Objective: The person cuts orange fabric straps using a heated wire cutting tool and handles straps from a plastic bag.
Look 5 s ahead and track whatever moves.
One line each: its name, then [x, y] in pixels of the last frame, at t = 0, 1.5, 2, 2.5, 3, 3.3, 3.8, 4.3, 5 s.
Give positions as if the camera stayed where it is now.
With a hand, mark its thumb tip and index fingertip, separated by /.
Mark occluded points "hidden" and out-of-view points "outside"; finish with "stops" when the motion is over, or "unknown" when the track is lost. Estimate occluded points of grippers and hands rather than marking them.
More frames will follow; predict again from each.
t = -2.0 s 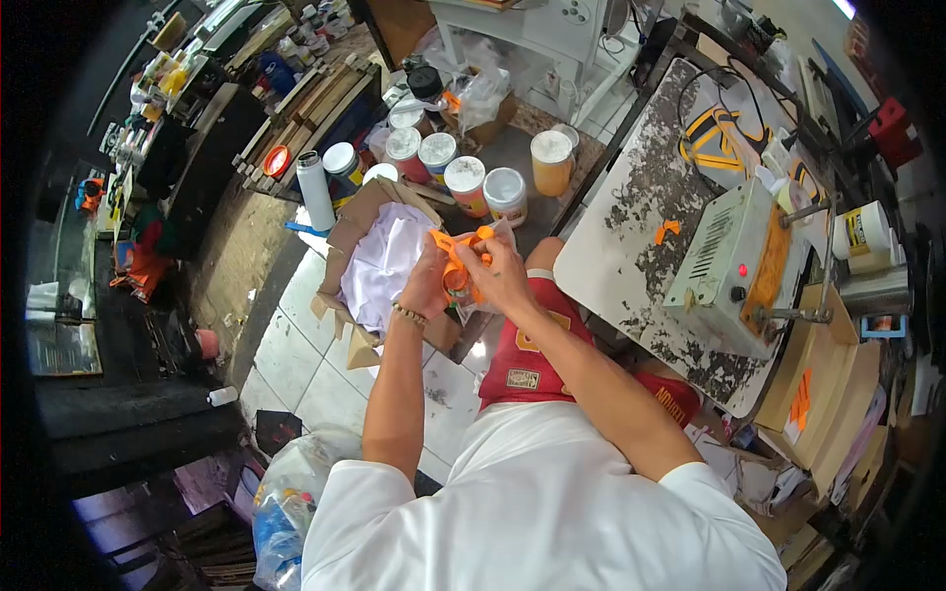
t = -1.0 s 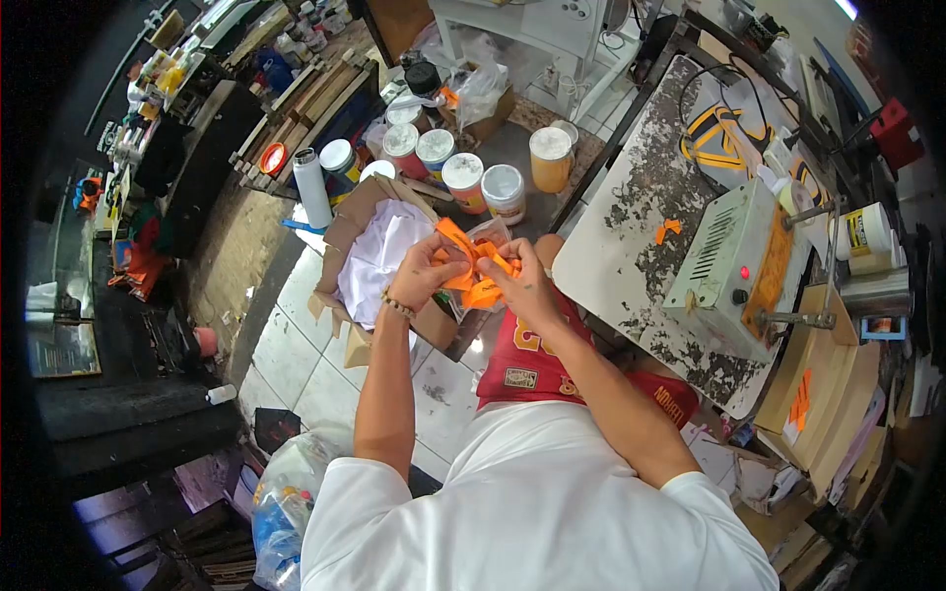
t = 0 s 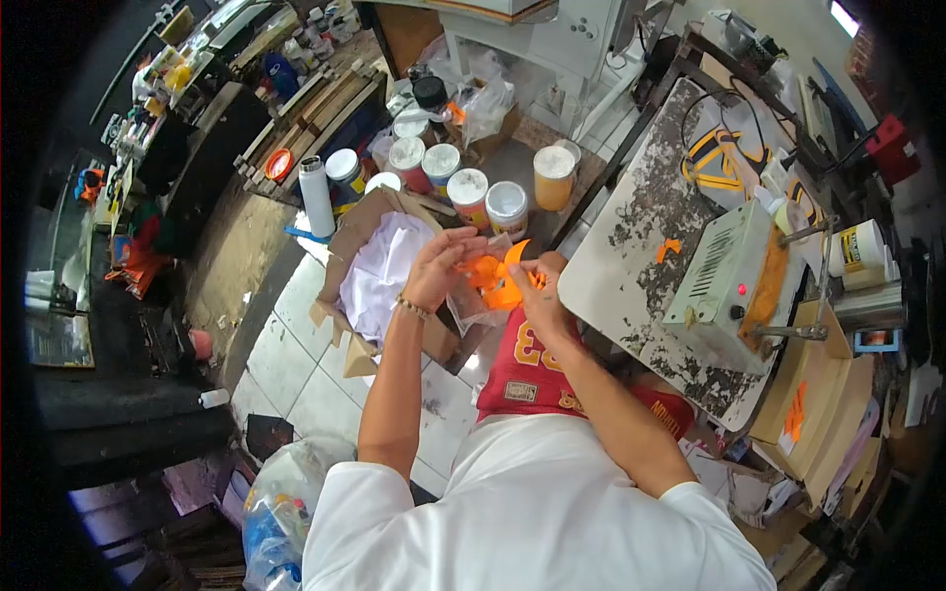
bunch of orange fabric straps: [497, 278] [614, 389] [669, 422] [737, 443] [697, 401] [655, 367] [659, 298] [675, 241] [698, 226]
single orange printed strap: hidden hidden hidden [802, 353] [824, 292] stops
left hand: [461, 240]/[475, 227] [598, 410]/[625, 350] [656, 379]/[652, 372] [690, 263]/[671, 268] [679, 264]/[674, 216] [651, 367]/[662, 308] [666, 304]/[661, 289] [680, 239]/[688, 207] [689, 335]/[705, 278]
right hand: [513, 263]/[514, 269] [617, 381]/[617, 369] [701, 405]/[701, 396] [739, 419]/[741, 411] [688, 386]/[700, 374] [690, 342]/[702, 329] [688, 332]/[693, 310] [678, 410]/[696, 398] [708, 351]/[780, 316]

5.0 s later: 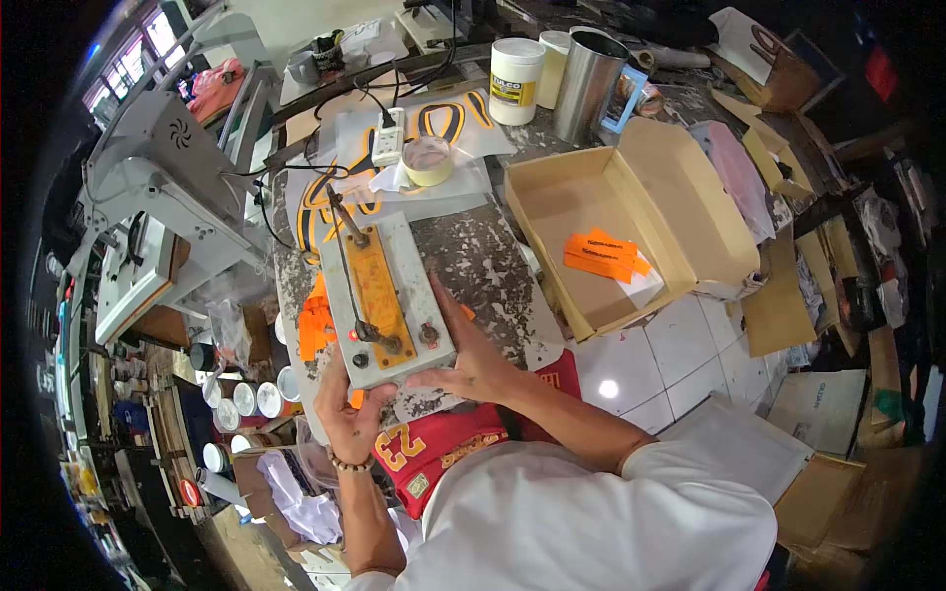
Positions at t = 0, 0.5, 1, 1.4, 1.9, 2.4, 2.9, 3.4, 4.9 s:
single orange printed strap: [263, 369] [263, 369] [263, 369] [287, 331] [290, 322] [285, 337] [294, 343] [196, 399] [214, 475]
grey and orange hot wire cutter: [384, 300] [412, 280] [416, 277] [416, 279] [412, 283] [406, 277] [412, 281] stops
left hand: [392, 383]/[351, 342] [407, 365]/[364, 320] [351, 364]/[335, 335] [363, 348]/[344, 354] [358, 344]/[350, 348] [369, 334]/[360, 326] [366, 346]/[361, 338] [303, 365]/[301, 351] [232, 537]/[202, 530]
right hand: [411, 379]/[437, 274] [432, 358]/[451, 268] [431, 360]/[446, 272] [434, 368]/[453, 271] [435, 367]/[450, 274] [423, 363]/[444, 249] [435, 364]/[448, 256] [486, 397]/[510, 401] outside

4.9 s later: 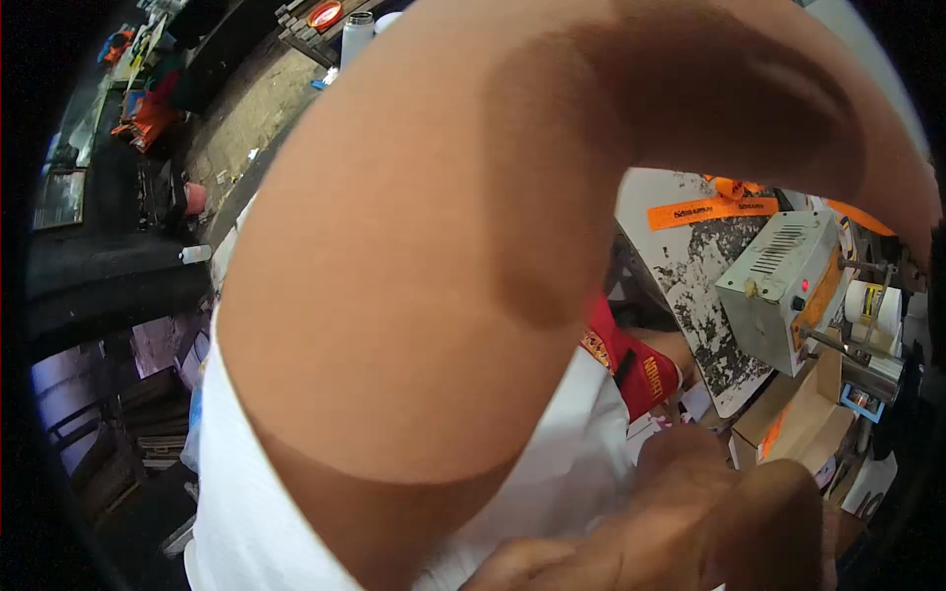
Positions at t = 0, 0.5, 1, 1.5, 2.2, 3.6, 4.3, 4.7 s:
single orange printed strap: [860, 217] [864, 216] [870, 221] [878, 215] hidden [742, 375] [725, 338] [730, 338]
left hand: [778, 223]/[902, 257] [772, 276]/[866, 287] [738, 287]/[808, 274] [767, 315]/[801, 276] [863, 184]/[853, 176] [744, 369]/[759, 365] [717, 309]/[718, 300] [713, 303]/[713, 294]
right hand: [747, 555]/outside [770, 528]/[717, 573] [779, 483]/[697, 538] [822, 437]/[736, 492] [754, 324]/[680, 324] [741, 389]/[737, 376] [741, 362]/[737, 358] [749, 362]/[744, 362]

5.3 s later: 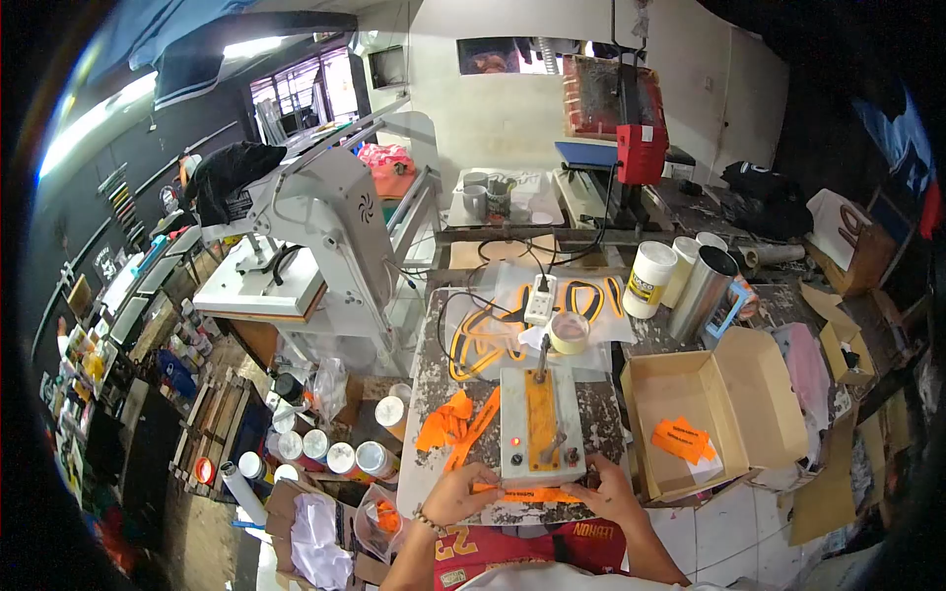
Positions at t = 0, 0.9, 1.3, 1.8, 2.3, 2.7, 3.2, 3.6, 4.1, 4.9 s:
single orange printed strap: [532, 493] [532, 494] [530, 495] [527, 514] [526, 508] [516, 502] [539, 488] [543, 491] [522, 492] [516, 499]
left hand: [499, 490]/[492, 479] [502, 491]/[496, 484] [490, 488]/[490, 483] [475, 501]/[473, 494] [457, 490]/[451, 492] [441, 483]/[431, 478] [442, 479]/[436, 472] [441, 482]/[441, 470] [420, 479]/[417, 472] [432, 492]/[433, 480]
right hand: [564, 484]/[578, 467] [564, 483]/[574, 456] [567, 485]/[579, 456] [576, 522]/[583, 514] [585, 516]/[587, 509] [590, 512]/[589, 505] [637, 480]/[637, 470] [643, 480]/[645, 467] [610, 494]/[610, 472] [602, 496]/[602, 480]

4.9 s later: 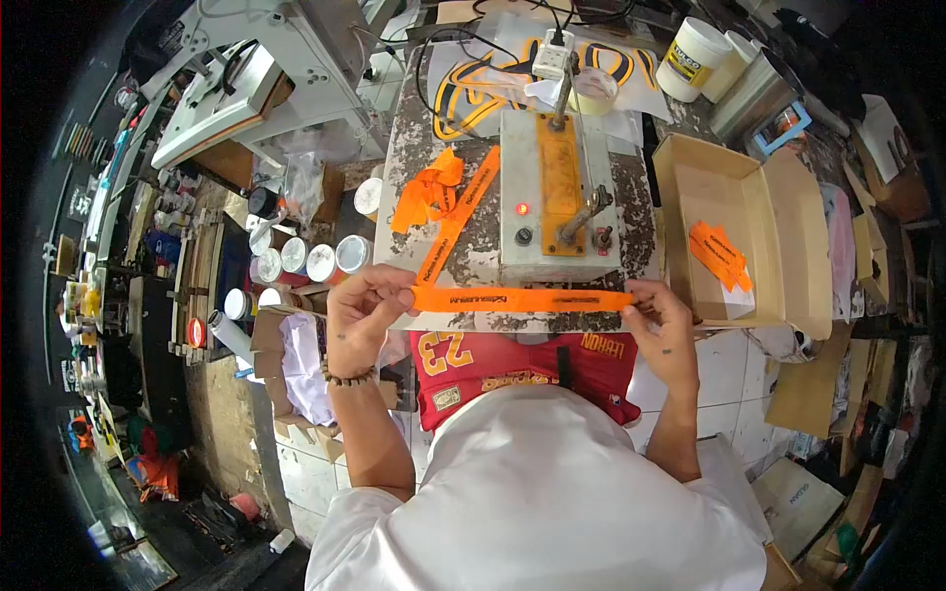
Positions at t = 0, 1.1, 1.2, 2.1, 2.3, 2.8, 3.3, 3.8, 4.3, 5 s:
single orange printed strap: [520, 300] [633, 165] [612, 134] [603, 128] [608, 125] [523, 127] [543, 85] [560, 98] [566, 110] [571, 118]
left hand: [407, 293]/[408, 275] [580, 151]/[569, 127] [570, 116]/[563, 102] [557, 109]/[549, 92] [564, 105]/[555, 87] [292, 149]/[295, 127] [548, 106]/[538, 58] [555, 102]/[553, 72] [567, 106]/[560, 83] [558, 108]/[559, 97]
right hand: [628, 307]/[630, 285] [666, 160]/[658, 134] [645, 127]/[638, 110] [643, 128]/[633, 111] [650, 124]/[640, 105] [626, 107]/[619, 79] [571, 84]/[562, 60] [621, 86]/[618, 66] [610, 102]/[609, 95] [605, 107]/[599, 105]

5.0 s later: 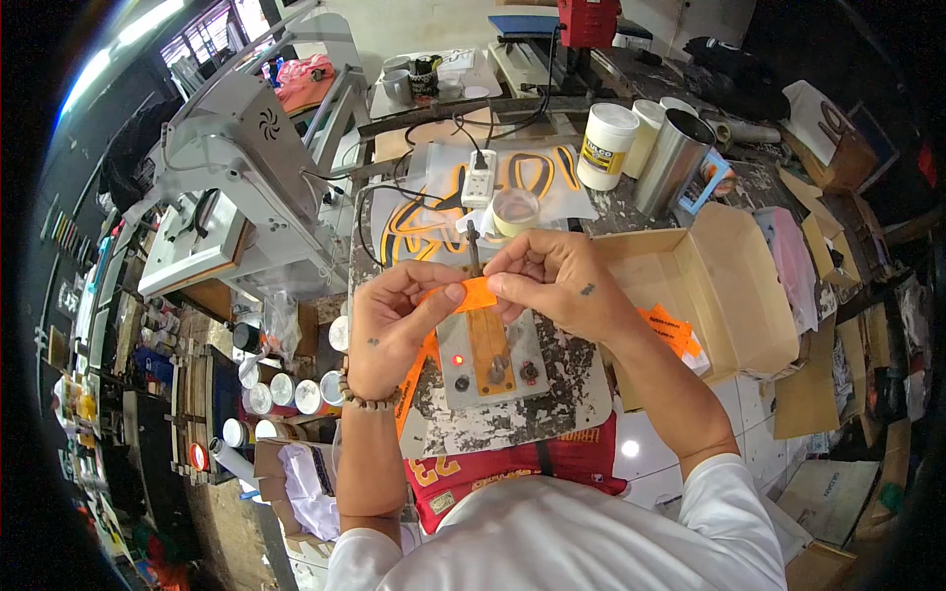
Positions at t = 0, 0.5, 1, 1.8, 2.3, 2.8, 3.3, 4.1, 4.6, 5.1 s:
single orange printed strap: [469, 294] [467, 274] [467, 271] [441, 279] [434, 287] [428, 299] [420, 303] [482, 290] [484, 290] [482, 282]
small orange strap offcut: hidden hidden hidden [546, 276] [547, 318] [547, 353] stops
left hand: [456, 290]/[457, 276] [453, 268]/[455, 256] [455, 262]/[457, 251] [440, 271]/[441, 257] [431, 280]/[432, 262] [420, 294]/[417, 275] [411, 299]/[409, 279] [469, 289]/[464, 263] [464, 282]/[464, 264] [461, 282]/[460, 266]
right hand: [494, 278]/[492, 274] [490, 254]/[485, 251] [492, 251]/[490, 249] [549, 269]/[550, 261] [558, 319]/[553, 312] [613, 319]/[610, 285] [606, 268]/[611, 235] [514, 283]/[500, 224] [516, 283]/[504, 252] [511, 271]/[506, 257]

